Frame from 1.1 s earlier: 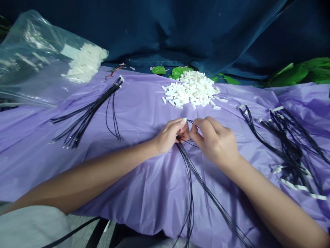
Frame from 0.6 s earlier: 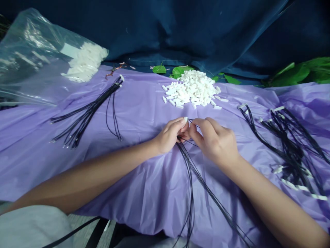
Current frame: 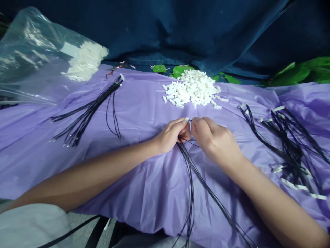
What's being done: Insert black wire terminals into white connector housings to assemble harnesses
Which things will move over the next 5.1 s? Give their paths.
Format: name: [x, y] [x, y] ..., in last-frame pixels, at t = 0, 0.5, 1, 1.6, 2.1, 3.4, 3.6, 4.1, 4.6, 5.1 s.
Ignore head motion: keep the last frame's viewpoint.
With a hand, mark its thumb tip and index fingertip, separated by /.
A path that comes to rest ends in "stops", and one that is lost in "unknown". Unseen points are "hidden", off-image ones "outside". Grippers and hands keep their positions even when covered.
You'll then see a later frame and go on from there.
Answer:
right hand: [194, 126]/[195, 125] [202, 121]/[198, 119] [190, 142]/[187, 144] [190, 147]/[186, 147] [242, 98]/[233, 104] [199, 124]/[198, 122] [199, 124]/[199, 123] [198, 126]/[197, 123] [196, 124]/[195, 122] [195, 123]/[194, 121]

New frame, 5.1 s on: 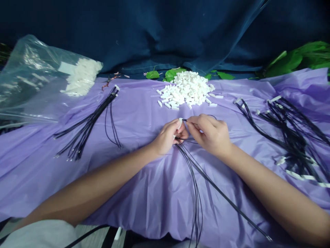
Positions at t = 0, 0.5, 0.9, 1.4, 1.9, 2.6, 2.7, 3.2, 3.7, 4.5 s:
white connector housing: [180, 122] [175, 120] [173, 119] [175, 120] stops
left hand: [181, 120]/[179, 132] [175, 118]/[175, 127] [174, 117]/[174, 127] [176, 117]/[176, 127] stops
right hand: [190, 125]/[189, 123] [190, 134]/[189, 137] [190, 140]/[188, 141] [200, 126]/[197, 126] [223, 104]/[218, 98] [225, 100]/[212, 100] [201, 117]/[197, 114] [193, 123]/[191, 120] [193, 123]/[193, 120] [192, 124]/[193, 123]

